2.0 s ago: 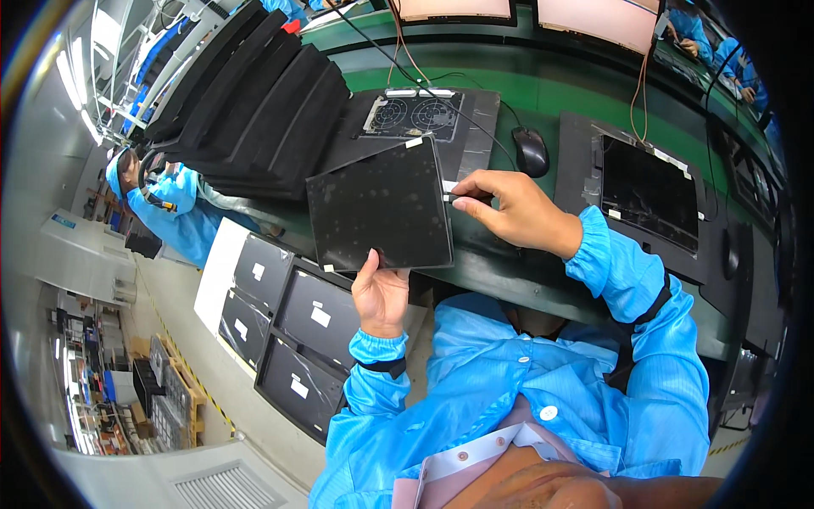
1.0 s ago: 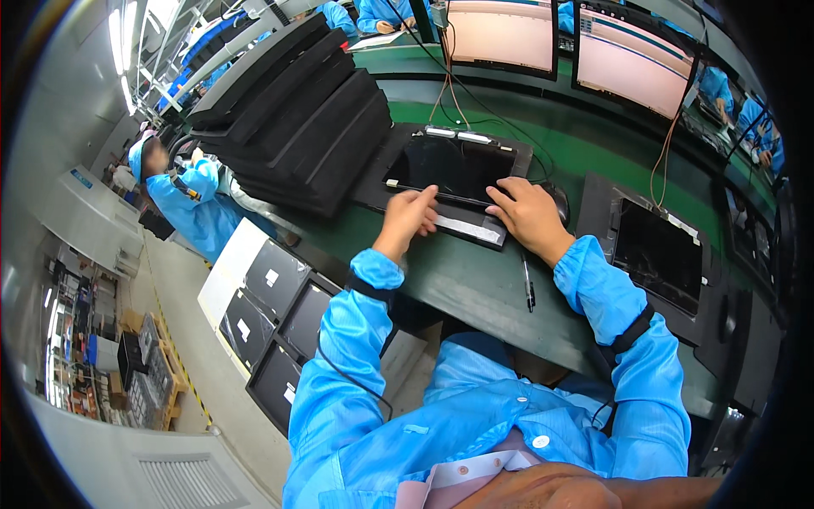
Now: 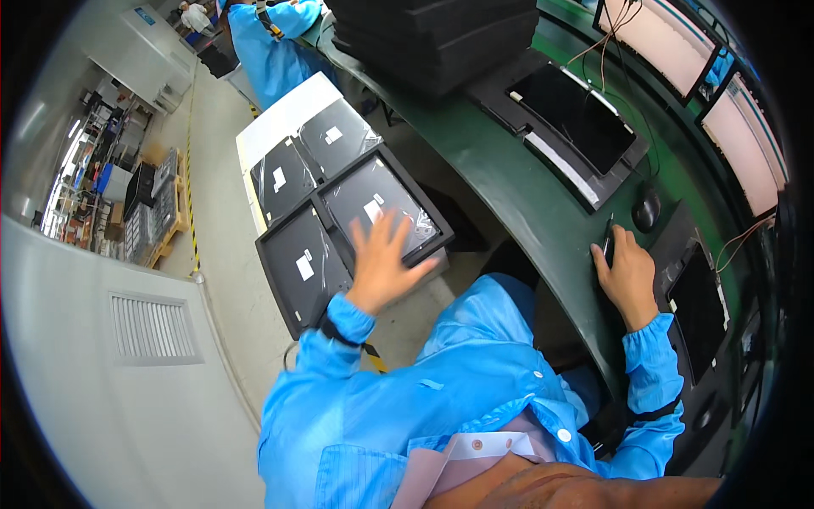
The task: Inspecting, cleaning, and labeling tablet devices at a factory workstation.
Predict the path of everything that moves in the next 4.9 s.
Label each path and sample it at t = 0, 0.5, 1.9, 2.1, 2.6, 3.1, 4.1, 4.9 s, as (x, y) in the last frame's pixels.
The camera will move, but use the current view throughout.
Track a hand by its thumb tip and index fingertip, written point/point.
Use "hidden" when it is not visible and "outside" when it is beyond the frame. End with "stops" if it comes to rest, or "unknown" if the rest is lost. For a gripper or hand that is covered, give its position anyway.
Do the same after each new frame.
dark tablet in protective film: hidden hidden hidden hidden hidden hidden (716, 253) (755, 345)
black foam tray: hidden hidden (312, 243) (372, 275) (392, 270) (374, 242) (334, 252) (334, 252)
black foam tray: hidden hidden hidden hidden hidden hidden (727, 283) (748, 383)
black foam tray with two tablets: (346, 238) (336, 234) (322, 163) stops
left hand: (429, 262)/(407, 216) (364, 267)/(348, 241) (241, 251)/(252, 242) (243, 296)/(277, 285) (347, 257)/(322, 231) (327, 223)/(308, 208) (334, 225)/(309, 212) (349, 202)/(329, 199)
right hand: (601, 245)/(616, 232) (621, 283)/(641, 262) (479, 317)/(478, 260) (334, 368)/(317, 361) (436, 310)/(412, 283) (381, 288)/(369, 264) (738, 336)/(732, 349) unknown

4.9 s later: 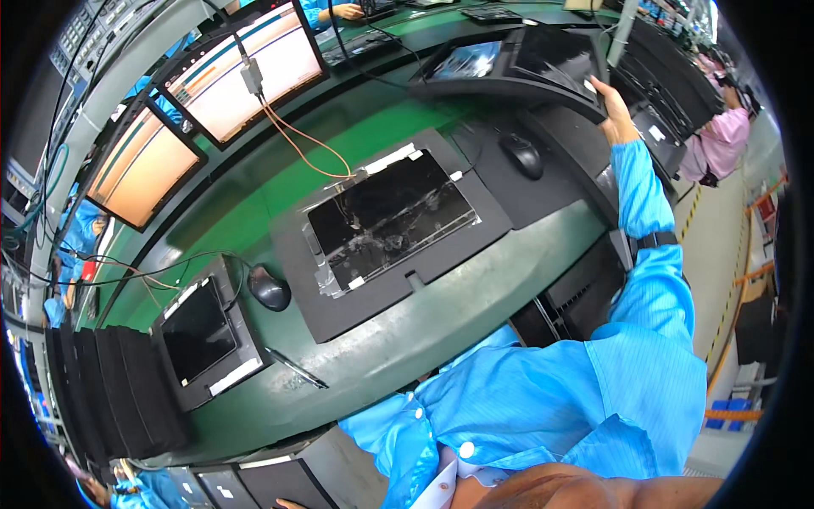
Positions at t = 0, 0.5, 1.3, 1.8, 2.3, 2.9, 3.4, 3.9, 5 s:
dark tablet in protective film: (466, 61) (580, 113) hidden hidden hidden hidden hidden hidden (595, 124)
dark tablet in protective film: (557, 59) (642, 178) hidden hidden hidden hidden hidden hidden (655, 194)
black foam tray: (509, 66) (606, 150) hidden hidden hidden hidden hidden hidden (620, 162)
black pen: (296, 368) (296, 368) (245, 448) (222, 484) (206, 469) (222, 500) outside outside (283, 347)
left hand: (276, 496)/(273, 507) (279, 496)/(272, 508) (256, 489)/(257, 493) (246, 473)/(250, 478) (251, 471)/(251, 476) (254, 474)/(246, 474) (244, 470)/(237, 469) (257, 473)/(262, 475) (333, 368)/(329, 363)
right hand: (589, 75)/(582, 79) (660, 198)/(654, 200) (299, 340)/(268, 322) (232, 487)/(225, 478) (210, 476)/(216, 472) (228, 508)/(234, 507) outside outside (536, 235)/(548, 215)

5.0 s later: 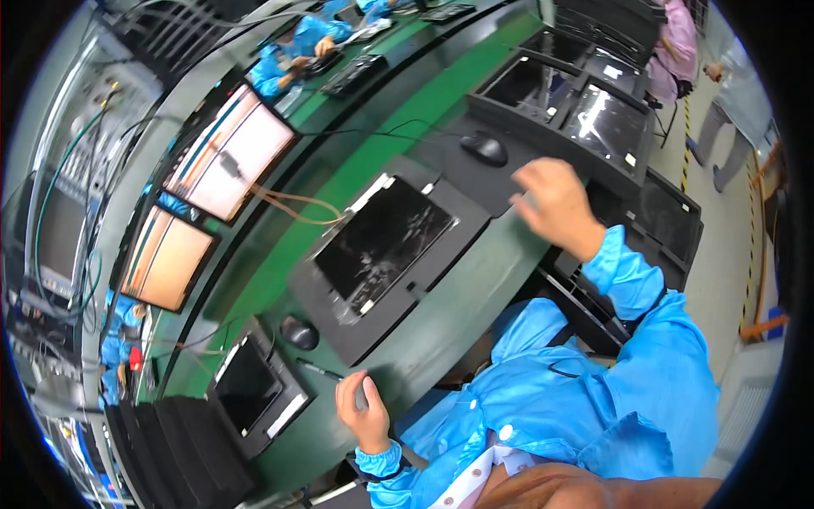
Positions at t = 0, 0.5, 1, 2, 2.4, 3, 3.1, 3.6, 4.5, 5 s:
dark tablet in protective film: (383, 243) (383, 243) (383, 243) outside (349, 500) outside stops
dark tablet in protective film: (530, 87) (530, 87) (530, 87) (530, 87) (530, 87) (530, 87) (530, 87) (535, 87) (466, 130) (331, 371)
black cable with white plug: (429, 188) (429, 188) (429, 188) (429, 188) (429, 188) (429, 188) (429, 188) (429, 188) (429, 188) (435, 220)
left hand: (372, 382)/(367, 378) (399, 359)/(388, 351) (411, 354)/(397, 345) outside outside outside outside (362, 395)/(359, 392) (383, 344)/(374, 306) (339, 381)/(344, 372)
right hand: (518, 214)/(522, 192) (604, 168)/(606, 143) (462, 191)/(447, 176) (466, 155)/(454, 139) (491, 145)/(483, 129) (489, 160)/(483, 136) (493, 159)/(487, 136) (560, 75)/(569, 84) (517, 94)/(503, 91) (446, 219)/(436, 212)

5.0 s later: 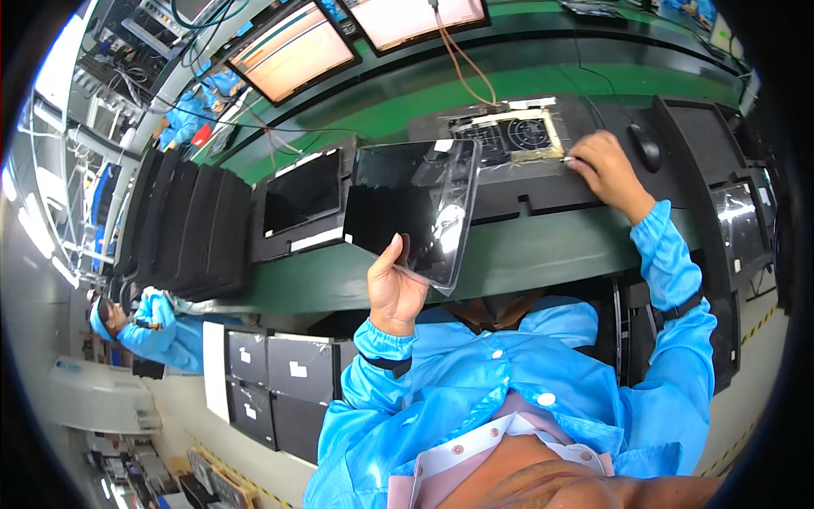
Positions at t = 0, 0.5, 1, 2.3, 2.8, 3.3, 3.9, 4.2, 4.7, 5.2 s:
dark tablet in protective film: (303, 192) (303, 192) (303, 192) (303, 192) (303, 192) (303, 192) (293, 204) (247, 235) (318, 443) (296, 431)
dark tablet in protective film: (411, 210) (394, 218) (421, 186) (514, 145) (508, 142) stops
black cable with black plug: (348, 177) (348, 177) (348, 177) (348, 177) (348, 177) (348, 177) (350, 167) (359, 174) (374, 186) (374, 186)
black cable with white plug: (568, 159) (469, 220) (501, 148) stops
left hand: (397, 235)/(408, 229) (381, 249)/(393, 238) (428, 211)/(431, 194) (496, 190)/(467, 151) (409, 258)/(406, 246) (360, 244)/(337, 222) (328, 222)/(304, 196) (268, 255)/(258, 250) (297, 452)/(300, 446) (297, 396)/(287, 397)
right hand: (575, 167)/(570, 156) (476, 231)/(470, 215) (524, 192)/(531, 191) (568, 171)/(571, 132) (419, 262)/(412, 248) (379, 193)/(369, 173) (350, 175)/(352, 164) (331, 142)/(320, 117) (391, 154)/(386, 128) (387, 180)/(385, 156)

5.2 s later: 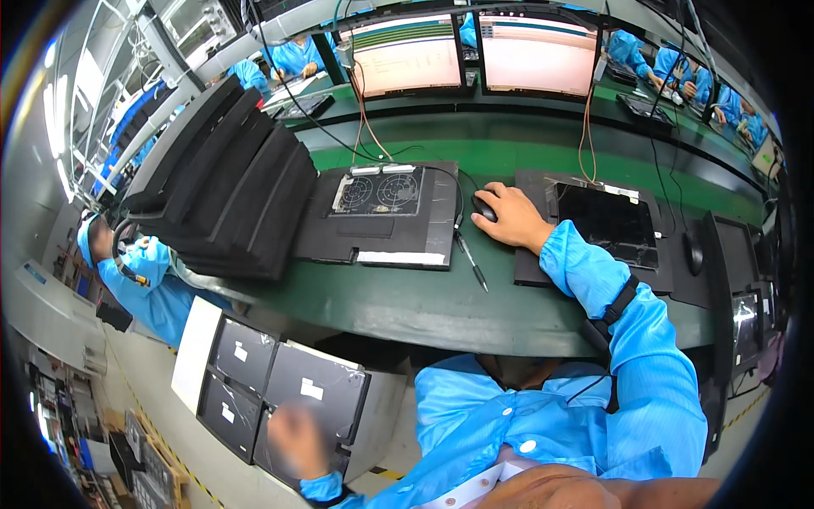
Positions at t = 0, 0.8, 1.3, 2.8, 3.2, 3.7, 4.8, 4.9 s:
dark tablet in protective film: (745, 326) (745, 326) (757, 322) (395, 374) (431, 383) (434, 386) (391, 200) (388, 202)
black cable with black plug: (458, 220) hidden hidden (453, 236) (447, 324) (452, 330) (457, 195) (457, 195)
left hand: (298, 412)/(284, 410) (449, 295)/(449, 289) (439, 290)/(439, 288) (373, 399)/(369, 384) (405, 404)/(401, 391) (408, 404)/(407, 393) (384, 238)/(341, 204) (377, 237)/(340, 205)
right hand: (478, 218)/(480, 193) (639, 220)/(652, 214) (721, 313)/(729, 304) (445, 210)/(449, 220) (440, 306)/(443, 306) (445, 316)/(447, 314) (425, 196)/(419, 195) (421, 201)/(422, 212)

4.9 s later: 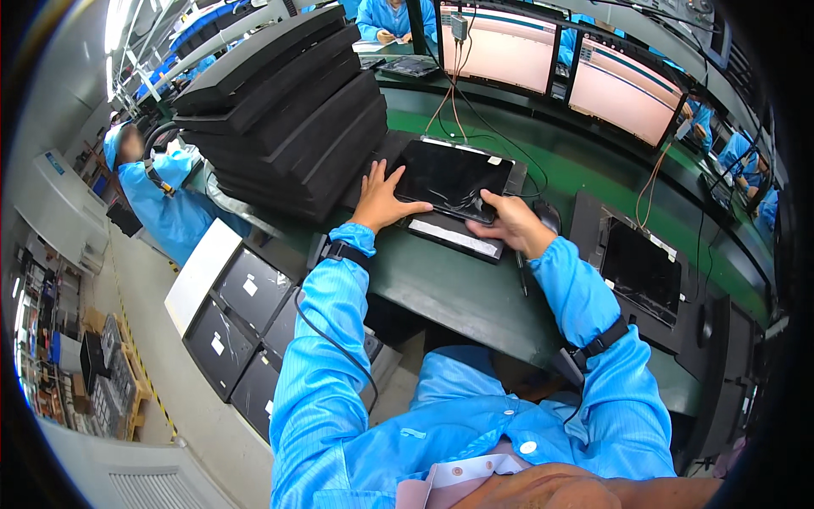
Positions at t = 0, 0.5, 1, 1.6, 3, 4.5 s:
black foam tray: (275, 356) (275, 356) (275, 356) (275, 356) (287, 381) hidden
black pen: (521, 274) (510, 250) (450, 320) (335, 316) (366, 368) (522, 282)
left hand: (428, 210)/(398, 167) (406, 218)/(385, 184) (287, 413)/(257, 405) (290, 417)/(262, 406) (346, 417)/(304, 393) (506, 319)/(514, 310)
right hand: (484, 189)/(479, 199) (507, 248)/(524, 239) (437, 316)/(434, 304) (326, 321)/(330, 319) (373, 385)/(346, 361) (710, 379)/(726, 379)

